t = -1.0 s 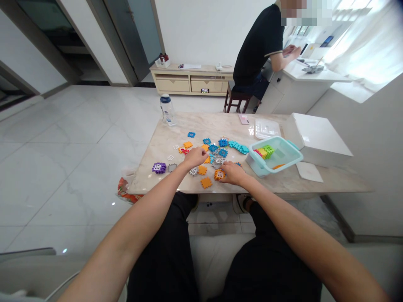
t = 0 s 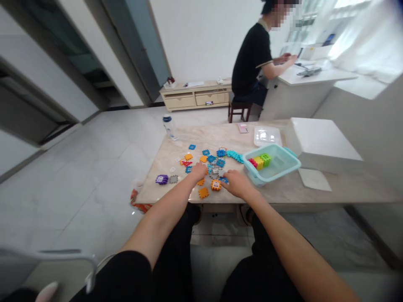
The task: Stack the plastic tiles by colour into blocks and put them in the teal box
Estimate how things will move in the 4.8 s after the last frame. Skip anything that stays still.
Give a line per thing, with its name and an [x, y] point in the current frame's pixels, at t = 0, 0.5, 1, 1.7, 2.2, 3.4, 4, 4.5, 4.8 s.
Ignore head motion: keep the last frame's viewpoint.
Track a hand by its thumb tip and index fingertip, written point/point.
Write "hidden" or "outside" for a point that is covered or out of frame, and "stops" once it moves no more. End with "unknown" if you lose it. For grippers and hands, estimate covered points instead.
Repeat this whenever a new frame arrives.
orange square tile: [205, 170] [202, 168] [196, 163] [208, 169] [216, 172] [213, 183] stops
left hand: [207, 173]/[205, 169] [206, 171]/[202, 169] [196, 159]/[202, 165] [210, 172]/[208, 170] [213, 170]/[212, 172] [202, 170]/[198, 172] [201, 171]/[199, 172] [205, 167]/[204, 169] [210, 173]/[209, 176]
right hand: [220, 183]/[222, 180] [211, 174]/[213, 170] [194, 167]/[194, 157] [209, 174]/[210, 166] [213, 176]/[215, 169] [212, 188]/[215, 182] [212, 189]/[215, 182] [225, 152]/[224, 152] [219, 148]/[225, 148]

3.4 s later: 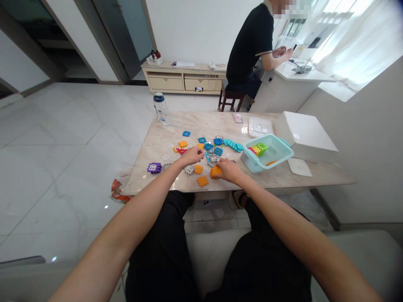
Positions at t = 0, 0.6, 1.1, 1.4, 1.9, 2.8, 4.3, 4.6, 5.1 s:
orange square tile: hidden hidden hidden hidden hidden [218, 136] [215, 172] stops
left hand: [205, 158]/[201, 159] [204, 159]/[202, 160] [208, 155]/[207, 156] [215, 161]/[213, 164] [213, 163]/[214, 164] [207, 143]/[210, 149] [199, 154]/[198, 156] [198, 154]/[197, 156] [206, 180]/[202, 173]
right hand: [214, 177]/[217, 170] [213, 177]/[216, 170] [227, 140]/[225, 140] [217, 136]/[224, 137] [209, 143]/[213, 140] [216, 141]/[217, 130] [214, 176]/[215, 171] [213, 177]/[214, 170] [218, 168]/[218, 160]

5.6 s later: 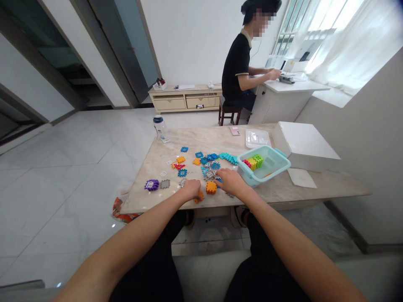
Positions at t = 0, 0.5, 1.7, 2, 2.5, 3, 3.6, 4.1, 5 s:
orange square tile: [199, 196] [200, 195] [215, 183] [212, 186] stops
orange square tile: [196, 185] [196, 185] [196, 185] [196, 185] [196, 185] [197, 185] [199, 180] [205, 177] [217, 181]
left hand: [201, 202]/[200, 190] [202, 199]/[200, 191] [198, 162]/[200, 165] [196, 164]/[197, 165] [193, 174]/[195, 173] [195, 191]/[198, 181] [197, 184]/[199, 179] [205, 175]/[202, 168] [194, 168]/[194, 169]
right hand: [216, 181]/[217, 178] [216, 181]/[217, 179] [216, 188]/[216, 181] [213, 192]/[214, 184] [213, 176]/[217, 172] [224, 178]/[227, 177] [220, 181]/[221, 178] [201, 183]/[200, 168] [214, 186]/[216, 178]

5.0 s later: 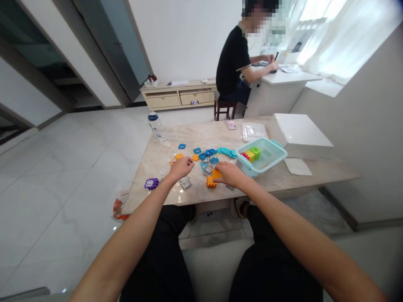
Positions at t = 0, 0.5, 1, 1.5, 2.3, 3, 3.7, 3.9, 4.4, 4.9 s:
orange square tile: [216, 174] [213, 176] [214, 175] [215, 175] [209, 180] stops
orange square tile: [195, 157] [195, 157] [195, 157] [195, 157] [195, 157] [195, 157] [193, 162] [194, 163] [214, 170] [208, 165]
left hand: [192, 164]/[192, 164] [195, 167]/[194, 168] [198, 171]/[196, 171] [197, 172]/[196, 171] [195, 161]/[191, 168] [194, 162]/[192, 157] [196, 165]/[192, 158] [196, 164]/[193, 160] [216, 176]/[213, 177] [213, 163]/[209, 169]
right hand: [213, 180]/[215, 172] [213, 182]/[213, 173] [214, 181]/[215, 173] [214, 180]/[215, 172] [209, 187]/[210, 177] [210, 178]/[210, 173] [214, 176]/[214, 174] [215, 175]/[214, 173] [214, 177]/[209, 164] [210, 170]/[202, 160]

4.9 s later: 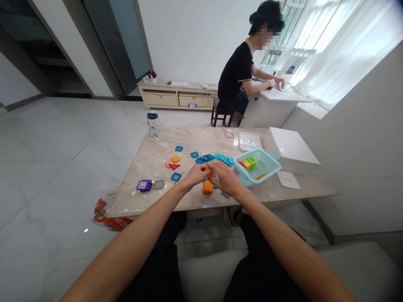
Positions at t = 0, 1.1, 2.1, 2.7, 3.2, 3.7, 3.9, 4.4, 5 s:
orange square tile: [210, 172] [210, 186] [207, 187] [207, 187] [207, 187] [207, 187] [207, 187] hidden hidden
orange square tile: [176, 159] [176, 159] [176, 159] [181, 160] [185, 159] [207, 175] [207, 175] [207, 177] [214, 182]
left hand: [215, 171]/[210, 177] [193, 173]/[192, 175] [181, 165]/[180, 158] [181, 163]/[179, 162] [186, 161]/[188, 158] [209, 172]/[210, 166] [210, 172]/[211, 166] [192, 163]/[193, 166] [187, 166]/[188, 168]
right hand: [211, 178]/[205, 167] [211, 192]/[208, 183] [217, 186]/[217, 184] [217, 191]/[219, 188] [214, 184]/[213, 178] [206, 177]/[201, 166] [208, 181]/[202, 169] [206, 183]/[207, 175] [215, 189]/[215, 181]

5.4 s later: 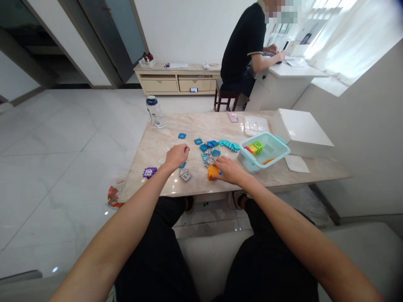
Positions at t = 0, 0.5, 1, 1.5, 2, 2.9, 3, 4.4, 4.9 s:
orange tile with white insert: [170, 152] [170, 152] [175, 153] [178, 153] [185, 143] [227, 149] [228, 150] [218, 156] [221, 160]
left hand: [187, 150]/[188, 152] [167, 154]/[169, 152] [176, 157]/[177, 154] [177, 157]/[174, 153] [188, 144]/[184, 146] [234, 151]/[228, 151] [233, 151]/[228, 154] [223, 156]/[217, 158] [201, 147]/[198, 147]
right hand: [214, 177]/[213, 169] [209, 171]/[211, 164] [215, 166]/[214, 162] [216, 165]/[217, 162] [220, 160]/[221, 158] [223, 158]/[225, 144] [224, 158]/[224, 145] [213, 164]/[214, 152] [220, 167]/[217, 158]

